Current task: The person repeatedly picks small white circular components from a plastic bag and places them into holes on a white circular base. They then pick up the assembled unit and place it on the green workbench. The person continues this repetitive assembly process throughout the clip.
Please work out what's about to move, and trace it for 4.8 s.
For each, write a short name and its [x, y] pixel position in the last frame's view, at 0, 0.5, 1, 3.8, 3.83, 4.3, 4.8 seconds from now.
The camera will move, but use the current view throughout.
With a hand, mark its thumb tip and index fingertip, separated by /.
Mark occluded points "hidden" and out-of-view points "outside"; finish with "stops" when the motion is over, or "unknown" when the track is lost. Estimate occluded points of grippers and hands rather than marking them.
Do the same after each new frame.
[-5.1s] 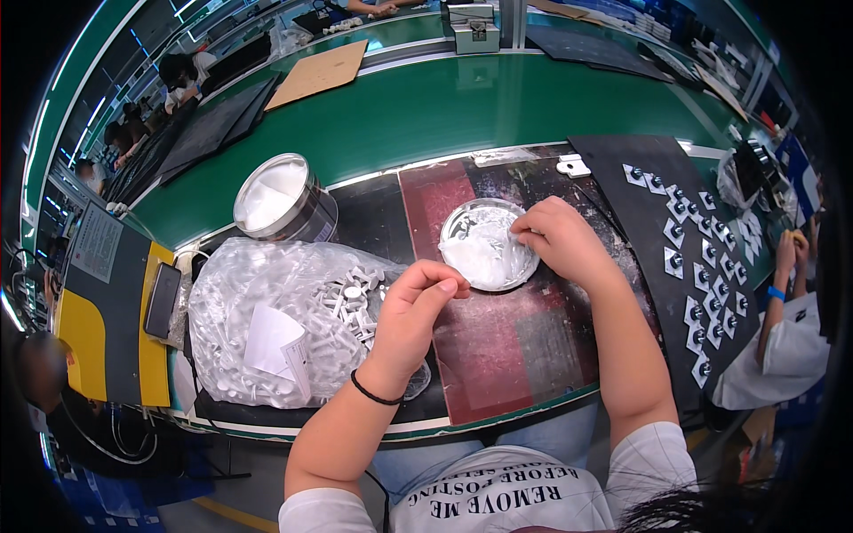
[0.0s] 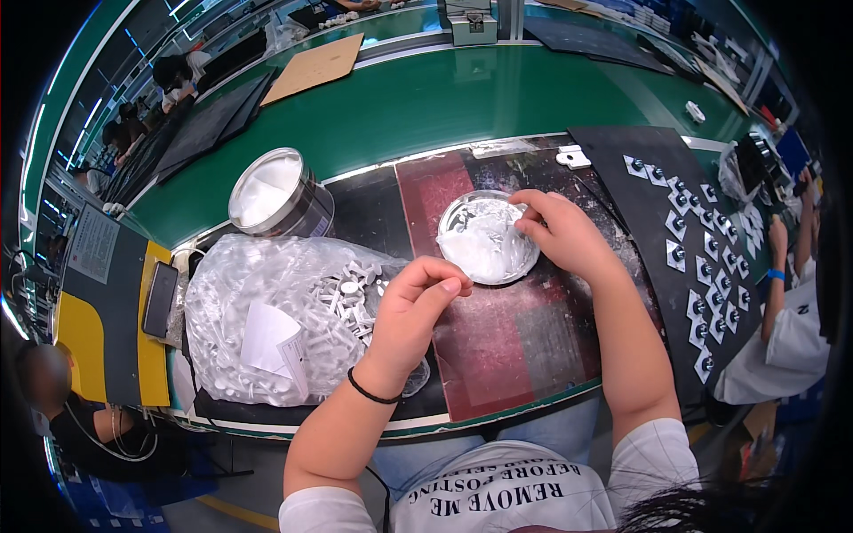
small white disc-headed pin: [514, 227] [513, 232] [513, 231] [531, 202] stops
right hand: [523, 225]/[516, 203] [522, 233]/[515, 205] [522, 233]/[515, 204] [541, 207]/[539, 186] stops

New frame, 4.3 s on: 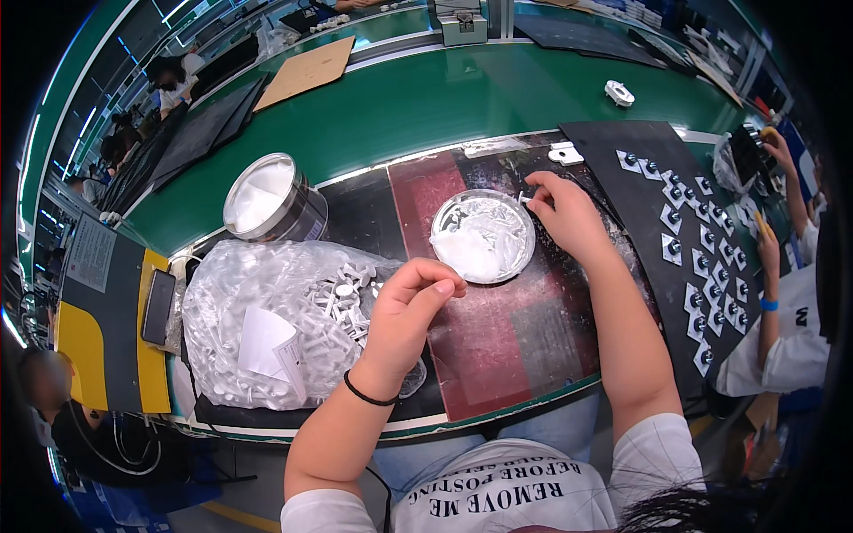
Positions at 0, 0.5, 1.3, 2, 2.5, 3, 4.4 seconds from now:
small white disc-headed pin: [524, 199] [525, 197] [528, 198] [502, 197] [492, 230] [428, 254] [461, 251]
white circular base: [618, 93] [618, 93] [618, 93] [618, 93] [618, 93] [618, 93] [513, 318]
right hand: [534, 204]/[531, 183] [536, 205]/[532, 182] [537, 204]/[534, 180] [514, 208]/[510, 191] [503, 224]/[495, 220] [478, 232]/[476, 236] [549, 297]/[535, 297]

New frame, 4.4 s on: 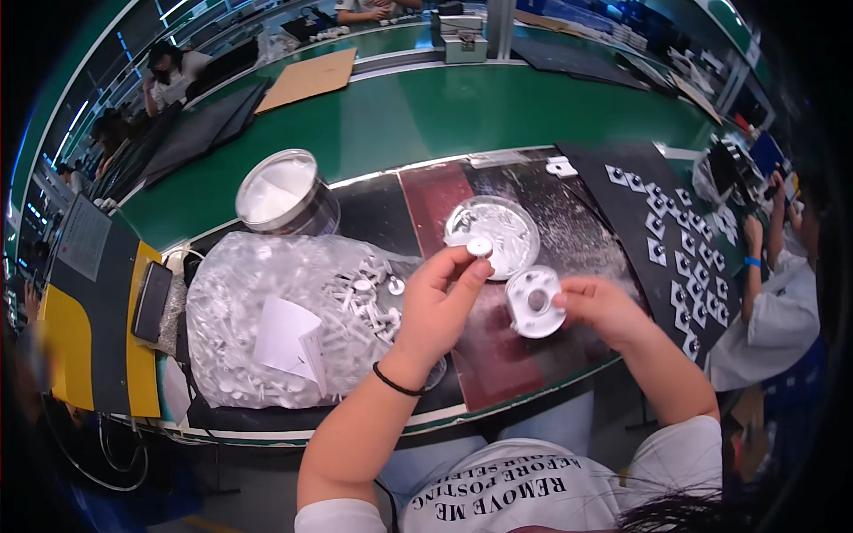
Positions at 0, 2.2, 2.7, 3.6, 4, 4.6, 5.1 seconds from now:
small white disc-headed pin: [480, 248] [466, 257] [486, 266] [502, 274] [508, 279] stops
white circular base: [536, 301] [526, 350] stops
square white plate with lens: [682, 317] [687, 324] [654, 297] [526, 349] stops
left hand: [482, 266]/[485, 251] [470, 276]/[474, 259] [489, 286]/[493, 270] [501, 296]/[504, 279] [503, 302]/[508, 281] stops
right hand: [554, 292]/[539, 294] [684, 324]/[686, 330] [654, 303]/[650, 300] [534, 331]/[534, 319] [533, 329]/[532, 322] [548, 332]/[542, 311] [541, 336]/[534, 309]

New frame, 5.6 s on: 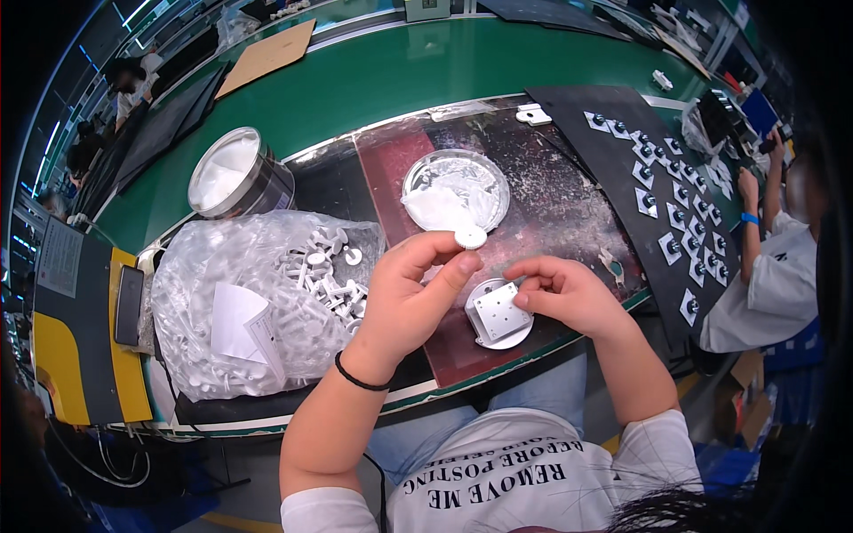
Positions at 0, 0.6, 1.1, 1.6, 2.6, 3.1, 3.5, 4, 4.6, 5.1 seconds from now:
small white disc-headed pin: [471, 237] [470, 237] [471, 238] [486, 256] [516, 293] [504, 275] [501, 277] [499, 281] [490, 291] [490, 291]
right hand: [517, 300]/[503, 277] [517, 301]/[502, 281] [504, 368]/[501, 326] [496, 365]/[486, 335] [514, 310]/[497, 288] [501, 291]/[497, 278] [502, 292]/[498, 278] [501, 295]/[496, 280] [517, 305]/[511, 274] [512, 368]/[502, 277]

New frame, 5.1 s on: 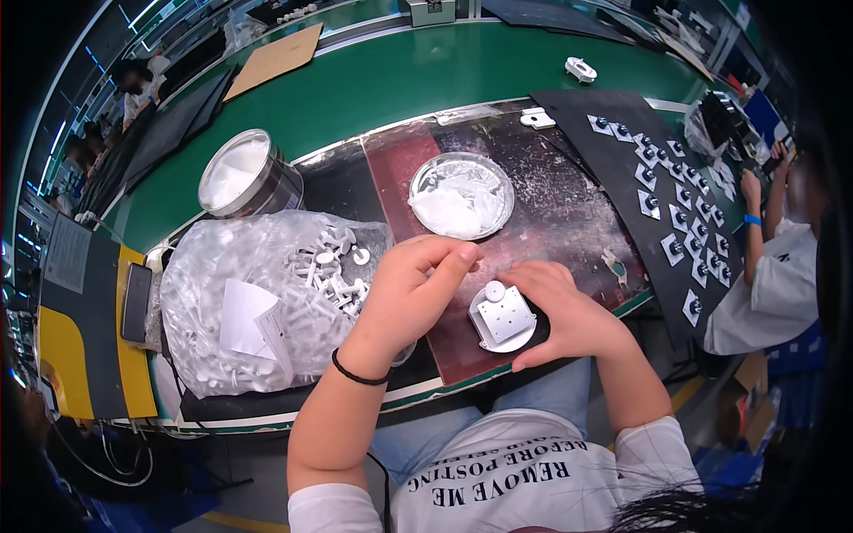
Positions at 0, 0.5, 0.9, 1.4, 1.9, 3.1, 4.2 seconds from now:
small white disc-headed pin: [494, 290] [518, 169] [436, 67] [397, 67] [355, 64] stops
white circular base: [504, 320] [510, 208] [417, 83] [385, 81] [353, 86] stops
square white plate with lens: [505, 314] [533, 202] [433, 79] [395, 76] [351, 74] stops
left hand: [468, 253]/[473, 257] [473, 264]/[478, 261] [525, 335]/[516, 325] [527, 349]/[519, 340] [526, 346]/[516, 336] [514, 342]/[506, 333] [516, 343]/[510, 334]
right hand: [516, 367]/[506, 277] [526, 261]/[523, 177] [440, 109]/[466, 80] [431, 114]/[446, 84] [543, 40]/[526, 39] [508, 162]/[504, 158] [664, 88]/[635, 80]

